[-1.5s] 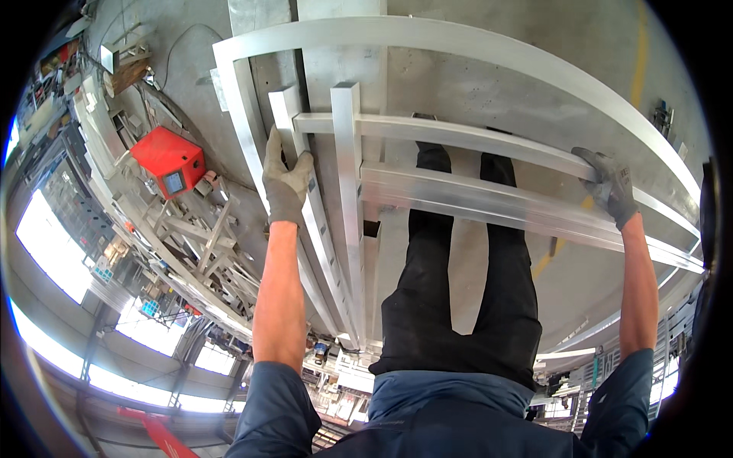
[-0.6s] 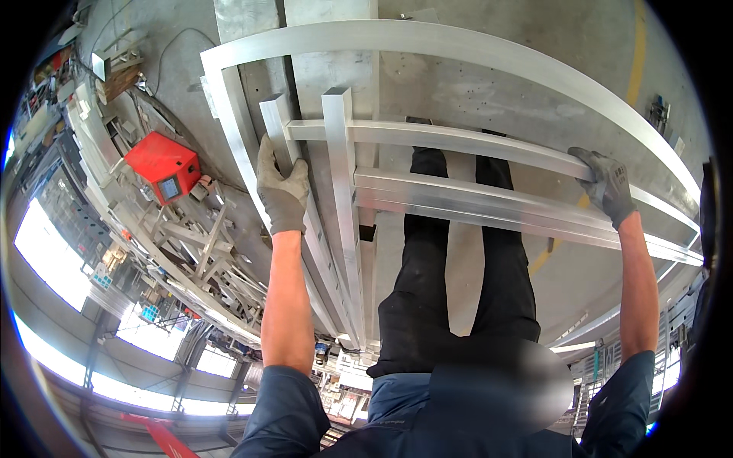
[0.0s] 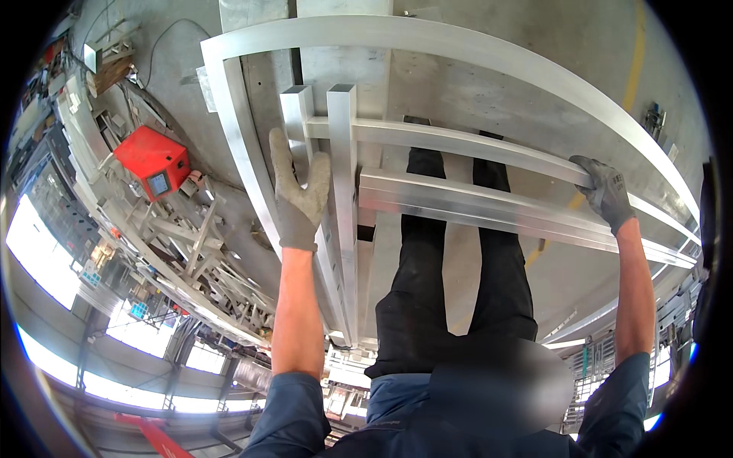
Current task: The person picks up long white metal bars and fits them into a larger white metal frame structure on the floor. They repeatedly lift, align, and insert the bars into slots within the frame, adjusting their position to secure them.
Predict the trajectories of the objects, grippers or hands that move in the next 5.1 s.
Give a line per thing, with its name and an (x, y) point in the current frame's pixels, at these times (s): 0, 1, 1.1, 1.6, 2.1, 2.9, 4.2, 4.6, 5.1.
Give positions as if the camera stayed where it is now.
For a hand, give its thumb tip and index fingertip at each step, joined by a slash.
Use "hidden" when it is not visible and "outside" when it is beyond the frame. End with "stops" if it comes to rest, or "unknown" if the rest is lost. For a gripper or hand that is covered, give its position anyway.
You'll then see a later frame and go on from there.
white slotted metal rail: (324, 252) (314, 138) (314, 131) (271, 144) (298, 150) (307, 139) (308, 172) stops
white slotted metal rail: (347, 235) (335, 144) (333, 141) (295, 144) (326, 146) (324, 140) (319, 168) (319, 161) (319, 160)
long white metal bar: (527, 157) (529, 158) (527, 159) (509, 162) (499, 162) (522, 157) (546, 160) stops
left hand: (325, 160)/(276, 134) (372, 157)/(291, 132) (367, 156)/(292, 132) (316, 159)/(249, 142) (338, 170)/(268, 147) (349, 161)/(284, 128) (370, 220)/(296, 190) (364, 200)/(295, 184) (367, 196)/(297, 181)
right hand: (582, 186)/(576, 160) (579, 184)/(569, 158) (574, 183)/(564, 157) (620, 211)/(621, 182) (632, 211)/(632, 197) (609, 195)/(603, 169) (575, 240)/(582, 219) (574, 239)/(582, 218) (579, 233)/(589, 211)

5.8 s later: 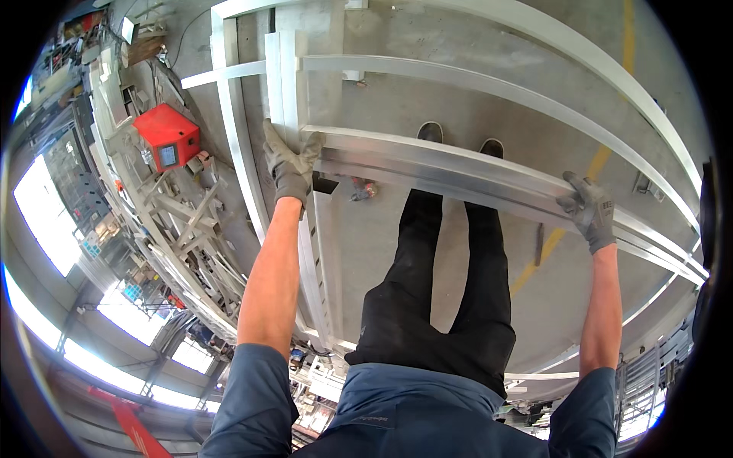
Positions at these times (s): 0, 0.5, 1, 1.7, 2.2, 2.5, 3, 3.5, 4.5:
white slotted metal rail: (306, 246) (304, 249) (306, 269) (377, 253) (378, 242) (375, 248) (373, 247) (368, 271) (485, 226)
white slotted metal rail: (315, 246) (318, 249) (324, 265) (391, 252) (390, 241) (387, 247) (386, 247) (384, 268) (495, 226)
long white metal bar: (498, 164) (534, 179) (569, 193) (569, 186) (560, 182) (559, 181) (555, 183) (576, 207) (618, 185)
left hand: (324, 136)/(264, 120) (287, 148)/(259, 134) (306, 156)/(277, 135) (381, 166)/(371, 151) (393, 171)/(390, 166) (392, 171)/(390, 168) (383, 172)/(385, 160) (361, 179)/(362, 172) (498, 135)/(492, 138)
right hand: (560, 200)/(569, 175) (558, 197)/(562, 183) (587, 201)/(587, 192) (625, 220)/(629, 200) (622, 217)/(626, 199) (622, 219)/(627, 201) (617, 218)/(625, 203) (602, 229)/(606, 216) (662, 221)/(666, 205)

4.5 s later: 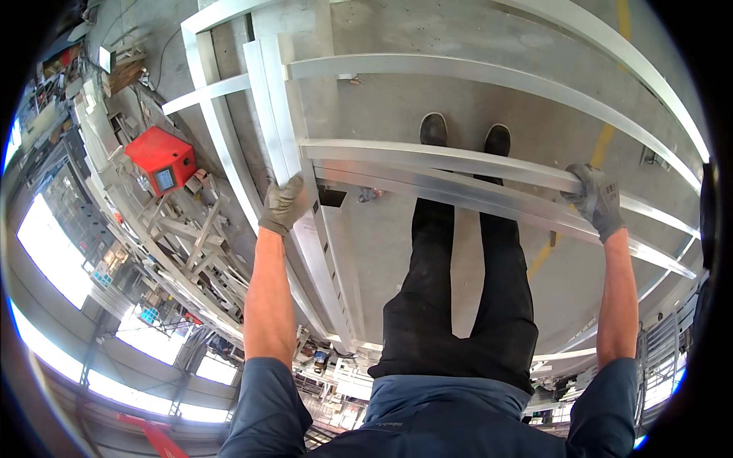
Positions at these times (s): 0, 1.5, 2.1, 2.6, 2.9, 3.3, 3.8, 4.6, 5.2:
white slotted metal rail: (307, 246) (280, 250) (284, 256) (273, 266) (281, 252) (281, 249) (277, 246) (270, 246) (285, 253)
white slotted metal rail: (320, 244) (292, 248) (294, 254) (296, 163) (289, 165) (288, 162) (290, 164) (294, 167) (320, 169)
long white metal bar: (493, 164) (461, 168) (481, 154) (420, 147) (461, 157) (447, 175) (445, 179) (440, 186) (421, 171)
left hand: (301, 170)/(310, 169) (265, 175)/(281, 171) (279, 172)/(286, 164) (289, 204)/(301, 181) (287, 209)/(302, 186) (294, 216)/(300, 193) (293, 217)/(292, 197) (287, 215)/(300, 196) (304, 199)/(314, 190)
right hand: (570, 193)/(573, 171) (541, 197)/(545, 184) (543, 189)/(543, 167) (409, 169)/(413, 143) (438, 178)/(445, 151) (418, 193)/(429, 170) (427, 194)/(432, 173) (416, 190)/(417, 174) (405, 181)/(412, 167)

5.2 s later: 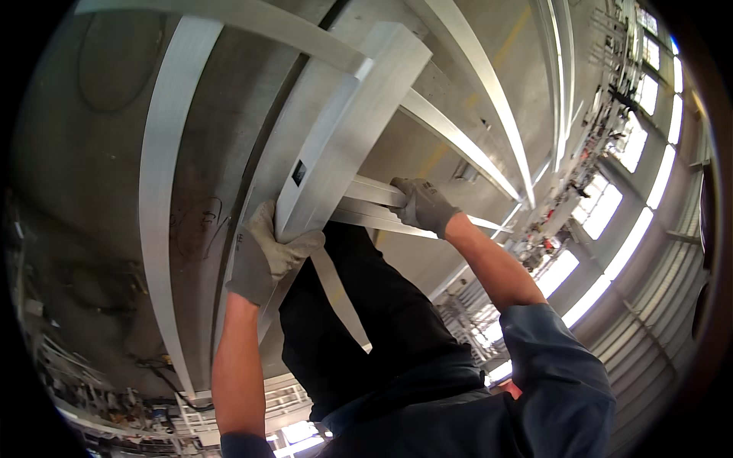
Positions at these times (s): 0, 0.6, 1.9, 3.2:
white slotted metal rail: (273, 300) (243, 202) (248, 320) (217, 302)
white slotted metal rail: (326, 189) (263, 200) (256, 317) (225, 294)
long white metal bar: (395, 197) (433, 198) (423, 162) (448, 154)
left hand: (313, 225)/(295, 213) (280, 226)/(228, 193) (246, 245)/(243, 253) (233, 232)/(219, 230)
right hand: (394, 206)/(393, 194) (445, 203)/(455, 175) (451, 197)/(460, 190) (466, 172)/(471, 168)

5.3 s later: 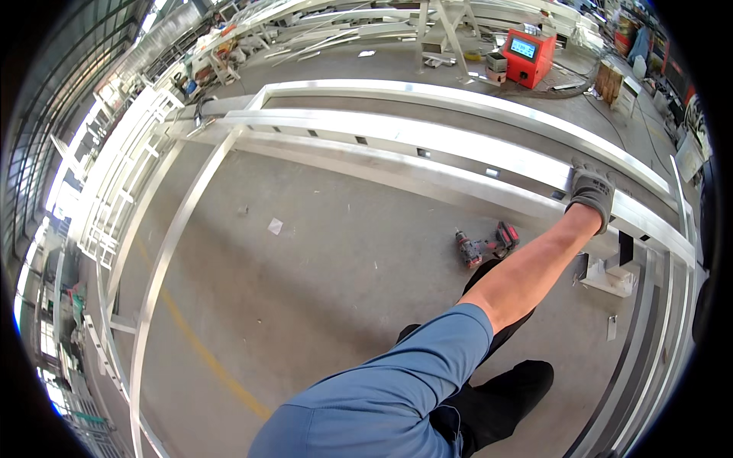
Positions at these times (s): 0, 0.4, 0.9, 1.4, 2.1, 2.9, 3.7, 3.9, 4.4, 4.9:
white slotted metal rail: (441, 134) (450, 151) (456, 155) (460, 150) (460, 150) (462, 150) (165, 160) stops
white slotted metal rail: (439, 144) (450, 162) (456, 166) (460, 162) (460, 161) (463, 161) (169, 172) stops
long white metal bar: hidden (613, 361) (599, 385) (611, 361) (622, 343) (620, 351) hidden hidden hidden hidden
long white metal bar: (630, 315) (630, 315) (630, 315) (630, 315) (630, 315) (630, 315) (630, 315) (588, 448) hidden hidden
long white metal bar: (623, 313) (623, 313) (623, 313) (623, 313) (623, 313) (623, 313) (623, 313) (579, 452) hidden hidden
left hand: (603, 205)/(603, 169) (536, 190)/(528, 164) (528, 193)/(525, 158) (534, 189)/(531, 155) (535, 189)/(533, 155) (542, 186)/(537, 157) (545, 178)/(555, 141) (566, 211)/(588, 185) (552, 296)/(574, 291) unknown

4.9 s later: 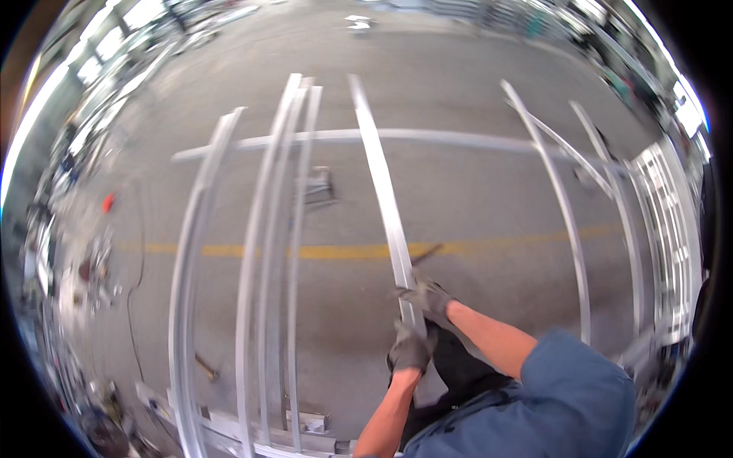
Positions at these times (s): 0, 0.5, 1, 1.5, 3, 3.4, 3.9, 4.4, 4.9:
white slotted metal rail: (544, 426) (544, 426) (544, 426) (544, 426) (544, 426) (544, 426) (532, 432) stops
long white metal bar: (395, 252) (467, 277) (497, 363) (517, 341) (565, 355) stops
long white metal bar: (404, 252) (469, 273) (488, 359) (504, 340) (548, 320) (520, 320) stops
left hand: (432, 334)/(402, 326) (457, 302)/(450, 307) (471, 277)/(467, 292) (502, 274)/(491, 290) (535, 250)/(537, 256) (532, 251)/(534, 255) (531, 247)/(532, 252) (534, 246)/(538, 249) (540, 245)/(542, 247)
right hand: (405, 288)/(412, 267) (502, 350)/(507, 334) (512, 408)/(521, 391) (509, 386)/(518, 377) (567, 337)/(568, 333) (571, 398)/(572, 408) (563, 404)/(557, 407) stops

